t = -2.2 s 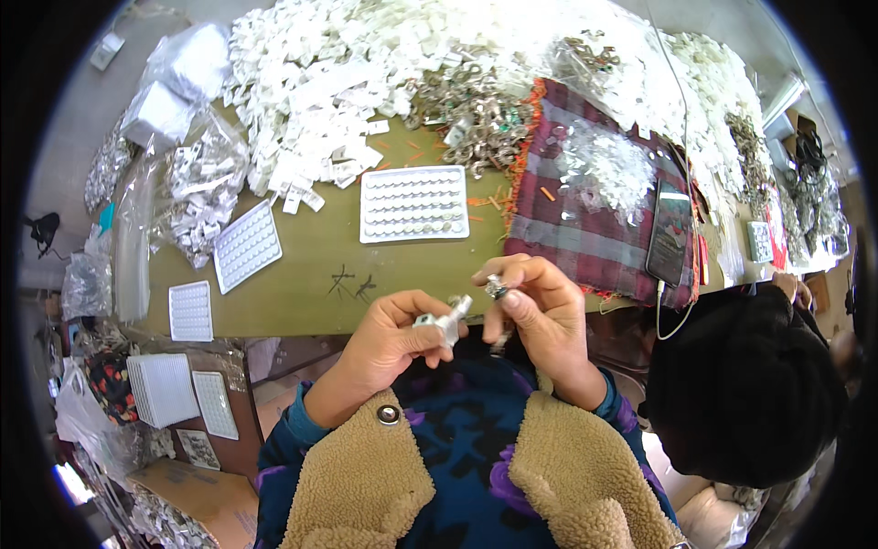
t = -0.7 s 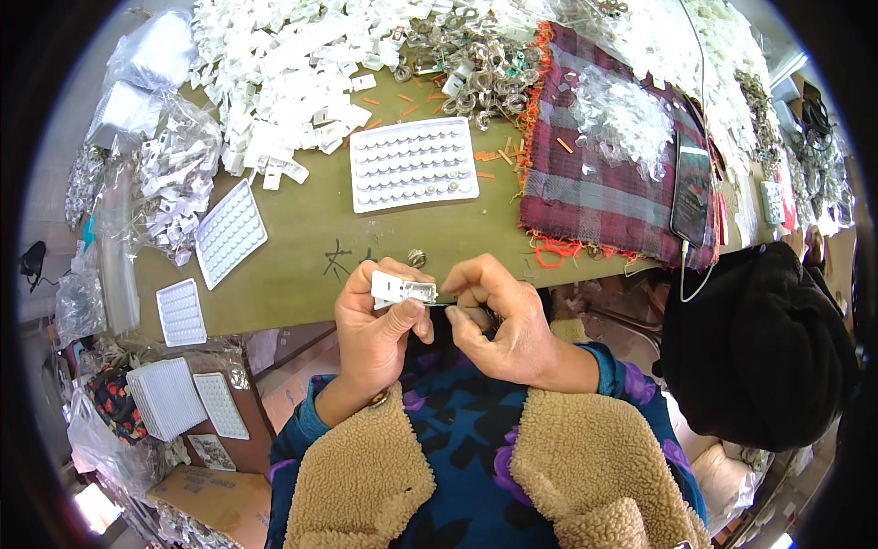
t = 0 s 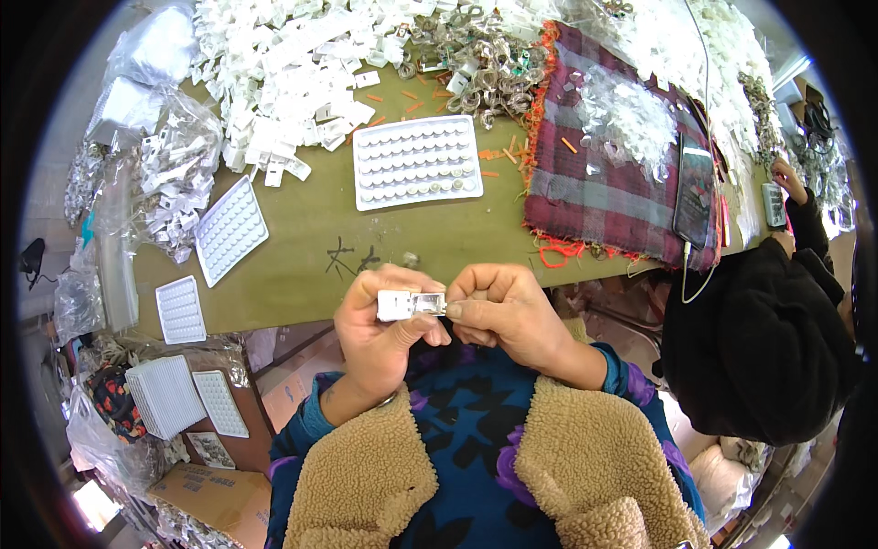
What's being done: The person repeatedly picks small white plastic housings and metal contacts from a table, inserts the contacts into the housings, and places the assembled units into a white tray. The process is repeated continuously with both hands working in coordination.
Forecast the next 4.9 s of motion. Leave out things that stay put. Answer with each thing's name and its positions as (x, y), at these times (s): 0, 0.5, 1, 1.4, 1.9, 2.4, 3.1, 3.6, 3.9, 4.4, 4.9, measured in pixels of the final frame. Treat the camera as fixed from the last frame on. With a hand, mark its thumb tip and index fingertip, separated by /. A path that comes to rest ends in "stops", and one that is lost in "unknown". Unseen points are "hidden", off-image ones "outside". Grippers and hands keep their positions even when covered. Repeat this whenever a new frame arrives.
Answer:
white hinged plastic battery housing: (412, 305) (432, 267) (406, 234) (406, 227) (414, 234) (423, 249) (408, 238) (424, 243) (424, 253) (404, 251) (421, 269)
coiled LED wire with green circuit board: (410, 261) (429, 265) (446, 269) (443, 262) (442, 263) (445, 269) (448, 277) hidden hidden hidden hidden
small white plastic piece with dark opening: hidden (408, 292) (380, 254) (381, 248) (387, 256) (393, 277) (382, 254) (395, 273) (396, 286) (384, 285) (394, 296)
silver button cell: hidden hidden (455, 184) (452, 169) (436, 238) hidden hidden hidden hidden hidden hidden
silver button cell: hidden hidden hidden hidden hidden hidden (470, 169) (427, 258) hidden hidden hidden
left hand: (427, 313)/(415, 297) (437, 291)/(440, 271) (401, 247)/(411, 228) (398, 242)/(413, 225) (397, 248)/(411, 230) (407, 266)/(425, 251) (411, 247)/(423, 232) (413, 266)/(426, 245) (415, 277)/(427, 257) (399, 268)/(414, 255) (420, 288)/(430, 285)
right hand: (450, 309)/(451, 313) (450, 286)/(445, 273) (479, 198)/(461, 182) (480, 189)/(462, 166) (451, 244)/(444, 230) (438, 268)/(426, 239) (493, 195)/(474, 172) (439, 263)/(434, 252) (433, 271)/(435, 258) (412, 302)/(406, 266) (413, 267)/(425, 272)

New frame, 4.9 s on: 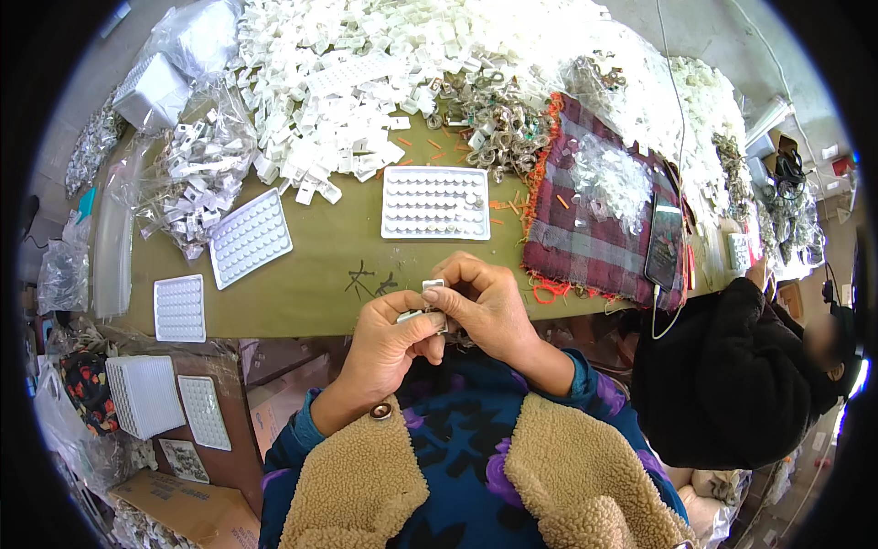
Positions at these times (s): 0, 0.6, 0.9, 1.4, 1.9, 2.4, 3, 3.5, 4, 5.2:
white hinged plastic battery housing: (435, 295) (439, 315) (450, 306) (436, 290) (434, 296) (436, 291) (443, 308) (445, 318) (410, 288) hidden
coiled LED wire with green circuit board: hidden hidden (479, 316) (463, 291) (461, 294) (464, 290) hidden hidden (437, 296) hidden
small white plastic piece with dark opening: (409, 317) hidden hidden hidden hidden hidden (415, 308) (412, 319) (394, 292) (320, 235)
small clear plastic tab: hidden hidden hidden hidden hidden (578, 223) (459, 300) (454, 315) hidden hidden
left hand: (435, 311)/(441, 310) (427, 301)/(439, 308) (441, 297)/(445, 293) (426, 280)/(432, 273) (425, 286)/(433, 278) (427, 281)/(433, 273) (421, 305)/(441, 288) (431, 313)/(445, 301) (404, 286)/(420, 275) (319, 190)/(323, 196)
right hand: (429, 293)/(437, 298) (447, 326)/(459, 312) (567, 263)/(571, 258) (574, 221)/(577, 220) (596, 228)/(596, 222) (579, 233)/(584, 227) (465, 301)/(467, 292) (464, 312)/(462, 311) (453, 255)/(451, 245) (421, 269)/(427, 275)

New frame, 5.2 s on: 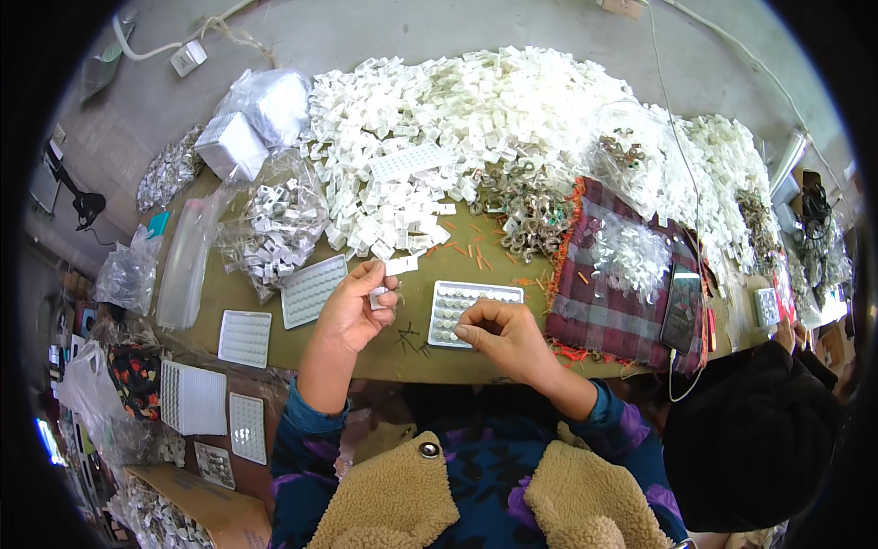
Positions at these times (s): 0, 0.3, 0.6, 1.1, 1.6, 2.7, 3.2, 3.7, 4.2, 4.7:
small white plastic piece with dark opening: (377, 296) (394, 322) (414, 351) hidden hidden hidden hidden hidden hidden hidden
white hinged plastic battery housing: (399, 266) (449, 315) (454, 337) (434, 355) (430, 354) (450, 348) (451, 350) (453, 355) (461, 359) (408, 337)
large tangle of coiled LED wires: (524, 209) (524, 209) (524, 209) (524, 209) (464, 212) (477, 215) stops
small bunch of coiled LED wires: hidden hidden hidden hidden hidden (560, 243) (557, 262) stops
single coiled LED wire: hidden hidden hidden hidden hidden (532, 328) (532, 328) (532, 328) (549, 346) (572, 312)
left hand: (379, 261)/(382, 266) (440, 336)/(438, 335) (447, 357)/(440, 337) (421, 360)/(443, 361) (417, 360)/(435, 355) (437, 355)/(458, 348) (440, 354)/(459, 352) (441, 359)/(459, 356) (448, 361)/(465, 360) (407, 344)/(411, 338)
right hand: (456, 332)/(462, 337) (450, 309)/(451, 313) (455, 338)/(458, 338) (540, 247)/(548, 230) (481, 248)/(477, 218) (581, 234)/(585, 212) (579, 280)/(584, 271) (524, 346)/(534, 325) (549, 366)/(551, 355) (575, 322)/(571, 310)

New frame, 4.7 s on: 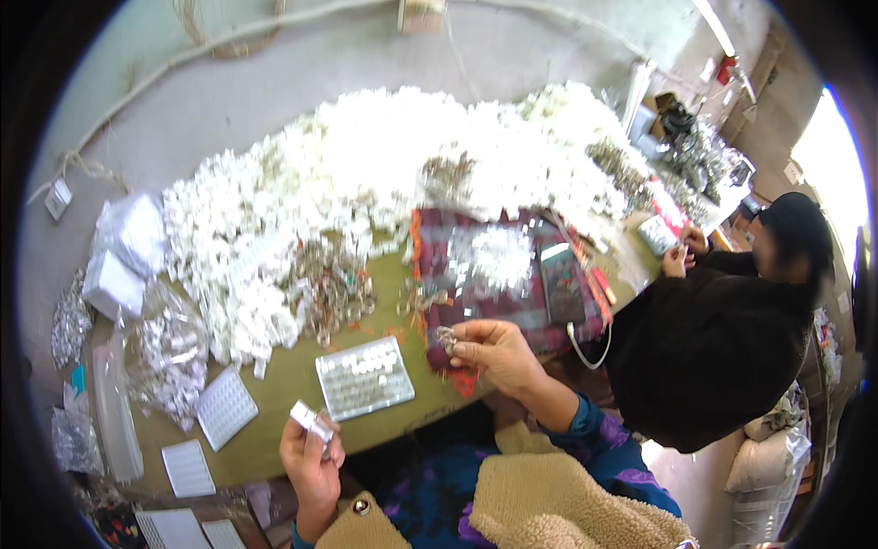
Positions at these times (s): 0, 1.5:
single coiled LED wire: (447, 339) (439, 257)
left hand: (312, 429)/(315, 421) (297, 418)/(299, 410)
right hand: (455, 346)/(448, 337) (444, 265)/(443, 258)

